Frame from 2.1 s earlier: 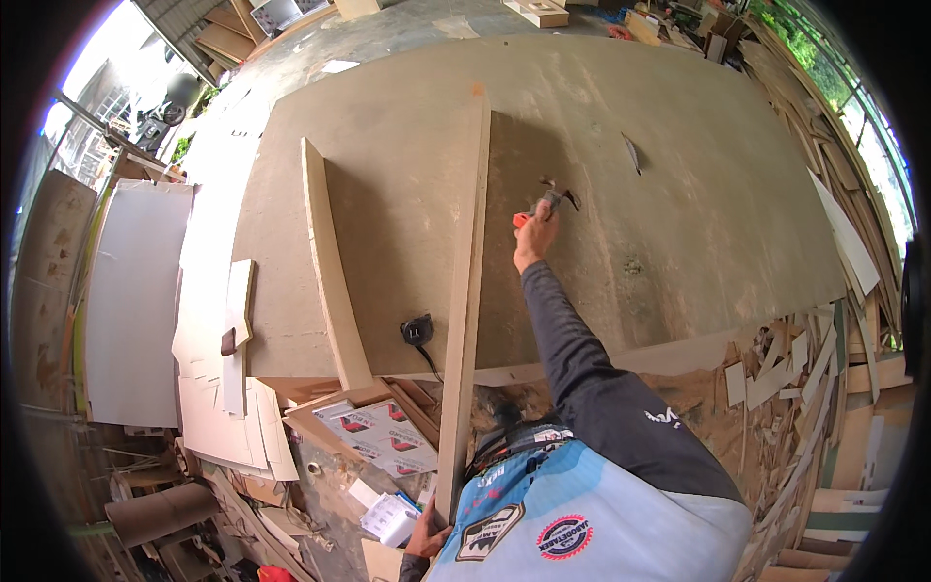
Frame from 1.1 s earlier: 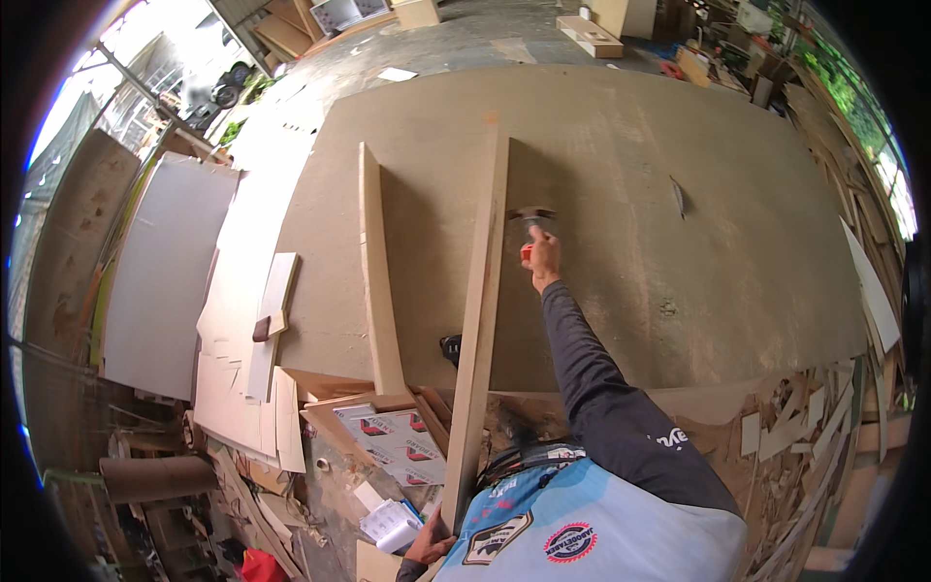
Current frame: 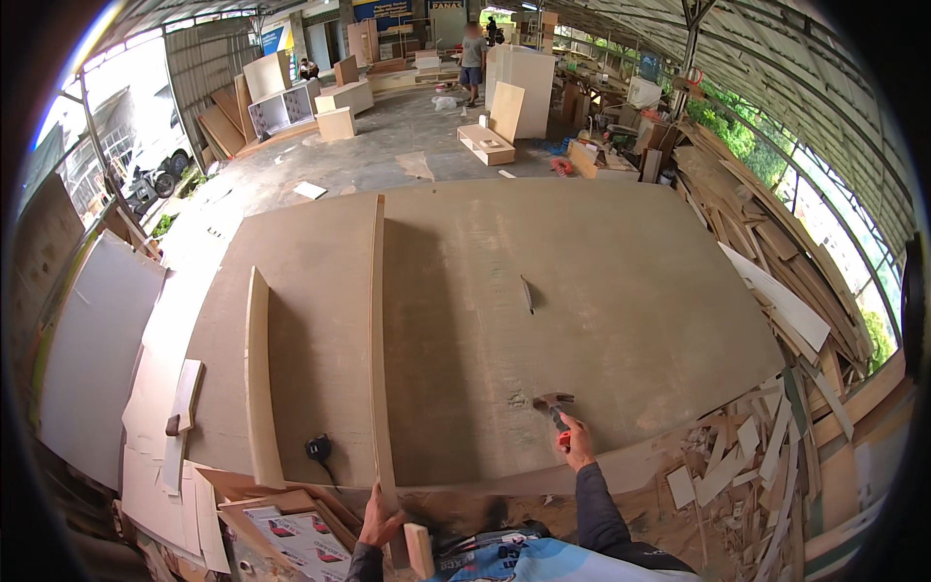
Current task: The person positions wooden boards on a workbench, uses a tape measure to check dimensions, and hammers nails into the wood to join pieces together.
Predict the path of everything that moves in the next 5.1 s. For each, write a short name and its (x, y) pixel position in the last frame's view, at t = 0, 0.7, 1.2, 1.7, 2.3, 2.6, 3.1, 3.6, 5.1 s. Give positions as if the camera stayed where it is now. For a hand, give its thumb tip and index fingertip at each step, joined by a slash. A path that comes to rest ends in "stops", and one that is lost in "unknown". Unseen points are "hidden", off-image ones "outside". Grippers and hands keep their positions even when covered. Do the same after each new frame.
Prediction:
claw hammer with red and black handle: (557, 415) (578, 411) (578, 413) (577, 413) (577, 413) (577, 413) (579, 414) (580, 415) (562, 425)
long speckled board with wooden edging: (378, 356) (407, 354) (408, 340) stops
black tape measure: (319, 447) (319, 447) (319, 447) (318, 441) (351, 404) stops
left hand: (403, 514)/(387, 480) (454, 495)/(428, 458) (377, 449)/(353, 434) (331, 451)/(311, 432) (357, 420)/(351, 394) (357, 419)/(352, 393) (354, 410)/(325, 384) (276, 456)/(257, 445) (300, 479)/(260, 462)
right hand: (564, 415)/(560, 420) (577, 426)/(590, 417) (577, 426)/(590, 417) (578, 427)/(591, 419) (579, 426)/(593, 420) (579, 427)/(594, 421) (583, 426)/(596, 419) (580, 433)/(599, 421) (561, 445)/(569, 442)

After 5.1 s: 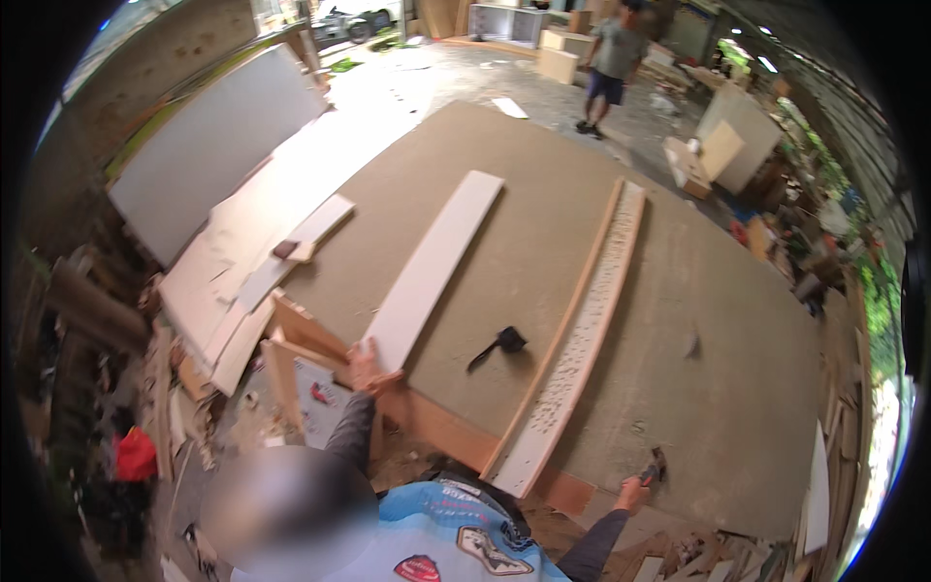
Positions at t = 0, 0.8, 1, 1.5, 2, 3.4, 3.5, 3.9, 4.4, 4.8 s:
claw hammer with red and black handle: (652, 471) (494, 389) (450, 353) (467, 349) (457, 350) stops
long speckled board with wooden edging: (586, 332) (586, 332) (586, 332) (586, 332) (586, 332) (591, 337) (594, 342) (613, 324) (629, 315) (680, 345)
shorter white laminated board: (432, 269) (452, 253) stops
black tape measure: (511, 340) (511, 340) (511, 340) (511, 340) (511, 340) (576, 538) (582, 536) (628, 546) (679, 474) (682, 468)
left hand: (400, 373)/(370, 334) (364, 301)/(355, 287) (350, 292)/(342, 279) (352, 294)/(343, 280) (352, 296)/(342, 280) (546, 436)/(523, 387) (557, 440)/(532, 388) (554, 428)/(537, 386) (551, 425)/(532, 385) (650, 453)/(651, 441)
right hand: (631, 485)/(636, 486) (481, 430)/(499, 422) (452, 394)/(469, 395) (474, 387)/(485, 397) (521, 374)/(538, 376) (576, 540)/(576, 529) (583, 537)/(580, 527) (627, 553)/(620, 545) (675, 473)/(664, 475) (670, 470)/(670, 457)

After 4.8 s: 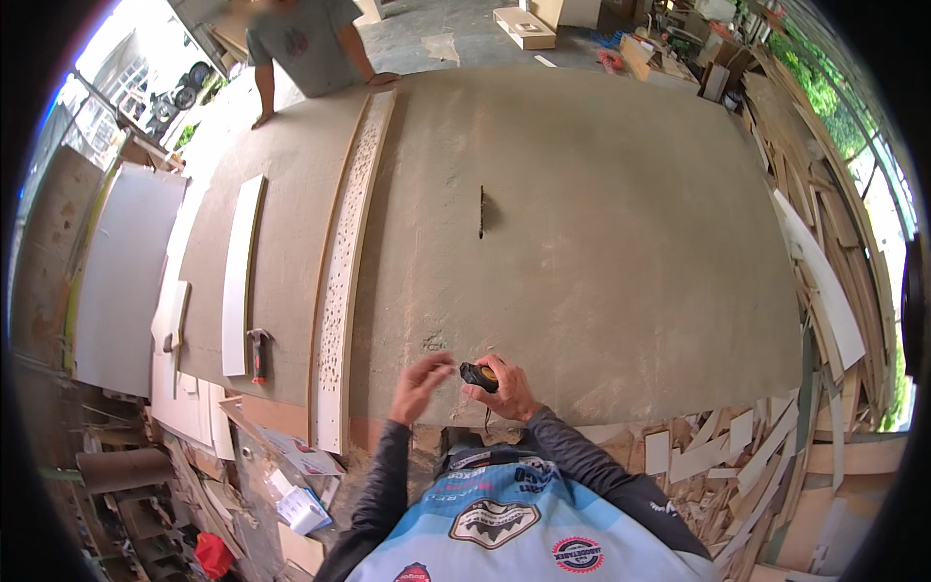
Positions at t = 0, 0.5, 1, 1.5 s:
long speckled board with wooden edging: (343, 255) (343, 255) (343, 255) (351, 222)
black tape measure: (480, 378) (546, 349) (601, 270) (571, 229)
left hand: (445, 369)/(447, 354) (483, 350)/(477, 345) (366, 273)/(357, 267) (357, 367)/(309, 337)
right hand: (468, 385)/(481, 364) (540, 360)/(545, 337) (603, 280)/(600, 266) (569, 235)/(568, 225)

